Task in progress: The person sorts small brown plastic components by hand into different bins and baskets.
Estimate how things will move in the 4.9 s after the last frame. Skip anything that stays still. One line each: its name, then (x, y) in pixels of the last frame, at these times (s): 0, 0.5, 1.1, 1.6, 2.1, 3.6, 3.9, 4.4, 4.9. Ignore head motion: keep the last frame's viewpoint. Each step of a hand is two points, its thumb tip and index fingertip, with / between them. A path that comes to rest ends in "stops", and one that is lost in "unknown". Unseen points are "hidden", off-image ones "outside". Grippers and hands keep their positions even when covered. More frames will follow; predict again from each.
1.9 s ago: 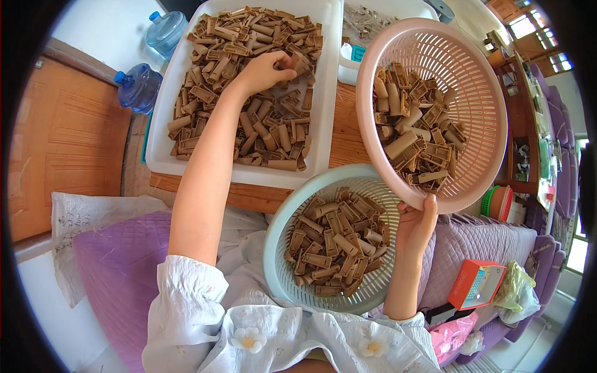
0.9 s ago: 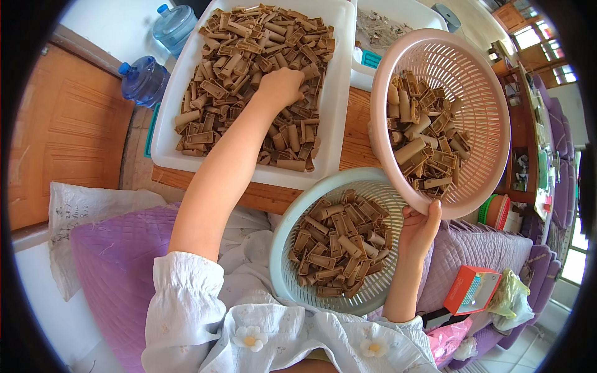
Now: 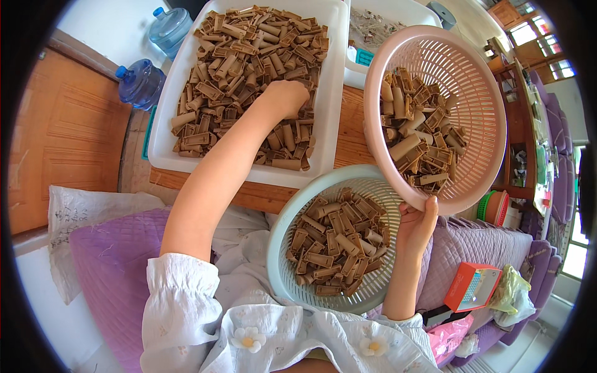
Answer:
left hand: (294, 116)/(297, 105) (292, 100)/(293, 86) (286, 104)/(287, 93) (293, 100)/(295, 87) (297, 62)/(290, 55) (215, 48)/(225, 38) (243, 42)/(249, 36) (255, 60)/(259, 55) (266, 57)/(278, 53)

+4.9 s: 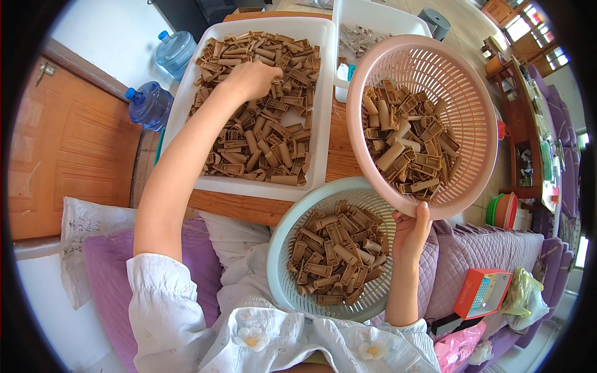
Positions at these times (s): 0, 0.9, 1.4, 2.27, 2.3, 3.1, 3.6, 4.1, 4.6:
handful of brown plastic pieces: (277, 79) (279, 93) (313, 30) hidden hidden hidden hidden hidden hidden
small bunch of brown plastic pieces: hidden hidden hidden hidden hidden (303, 60) (426, 46) hidden hidden
left hand: (262, 80)/(273, 76) (269, 91)/(275, 89) (313, 34)/(318, 20) (294, 50)/(286, 46) (291, 54)/(284, 50) (293, 73)/(297, 68) (418, 78)/(409, 47) (316, 60)/(312, 49) (274, 63)/(278, 57)

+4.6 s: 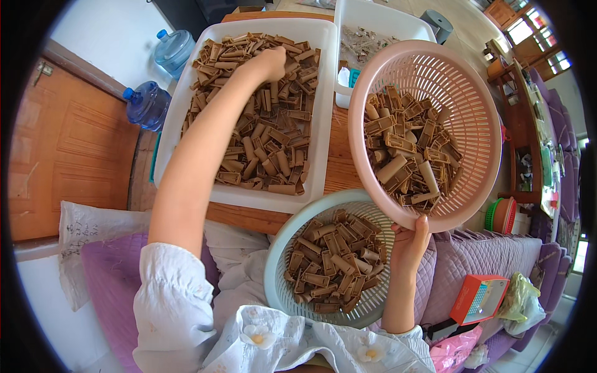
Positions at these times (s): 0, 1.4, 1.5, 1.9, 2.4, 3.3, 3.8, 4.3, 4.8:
small bunch of brown plastic pieces: hidden hidden hidden (286, 100) (287, 96) (290, 87) hidden hidden hidden
left hand: (273, 66)/(278, 60) (275, 119)/(283, 107) (278, 129)/(289, 116) (280, 111)/(283, 98) (288, 118)/(296, 109) (292, 101)/(288, 82) (352, 289)/(371, 253) (287, 111)/(279, 99) (306, 121)/(300, 117)

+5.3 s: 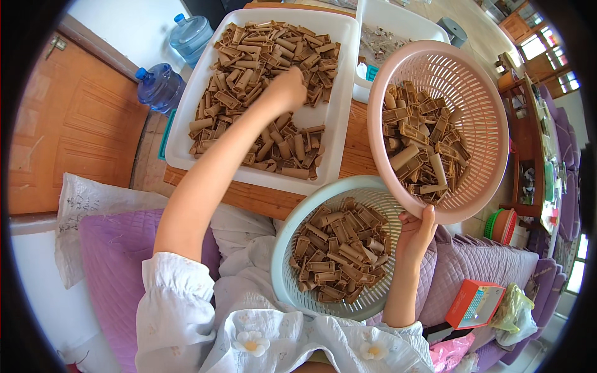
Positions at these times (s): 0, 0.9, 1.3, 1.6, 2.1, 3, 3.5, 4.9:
brown plastic half-tube piece: hidden (247, 68) (254, 73) (335, 203) (324, 240) (324, 240) hidden hidden
brown plastic half-tube piece: hidden hidden hidden hidden hidden (293, 111) (349, 253) hidden
left hand: (297, 87)/(296, 80) (244, 79)/(237, 70) (251, 57)/(262, 61) (332, 194)/(352, 174) (266, 80)/(249, 70) (293, 130)/(301, 103) (348, 267)/(351, 242) (258, 120)/(262, 102)

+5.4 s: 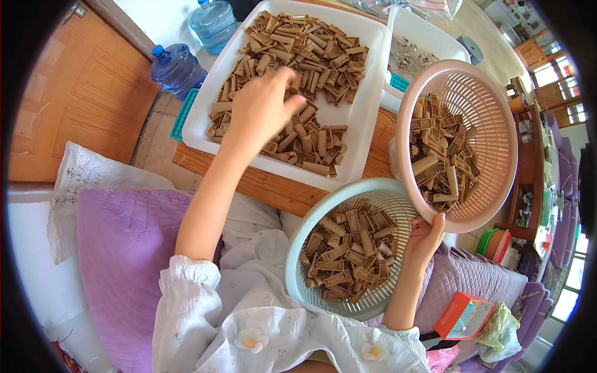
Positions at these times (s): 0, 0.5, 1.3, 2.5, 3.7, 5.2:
left hand: (303, 102)/(292, 81) (321, 149)/(321, 126) (246, 116)/(250, 99) (262, 83)/(273, 77) (277, 110)/(284, 115) (289, 115)/(278, 111)

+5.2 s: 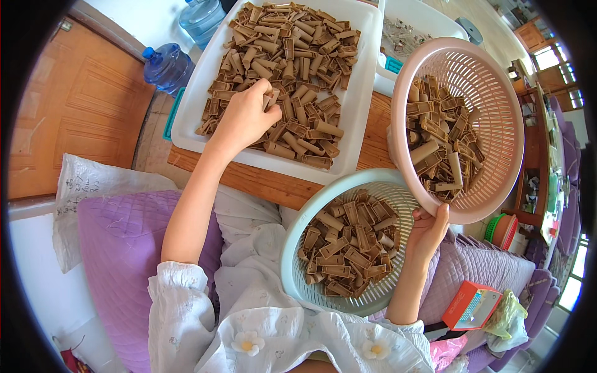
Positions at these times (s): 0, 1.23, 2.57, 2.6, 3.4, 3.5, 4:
small bunch of brown plastic pieces: (271, 99) (249, 106) hidden hidden (246, 113) (249, 118) hidden
left hand: (279, 106)/(267, 103) (253, 109)/(254, 104) (271, 119)/(251, 112) (269, 118)/(248, 109) (256, 122)/(258, 105) (256, 130)/(253, 115) (267, 135)/(265, 120)

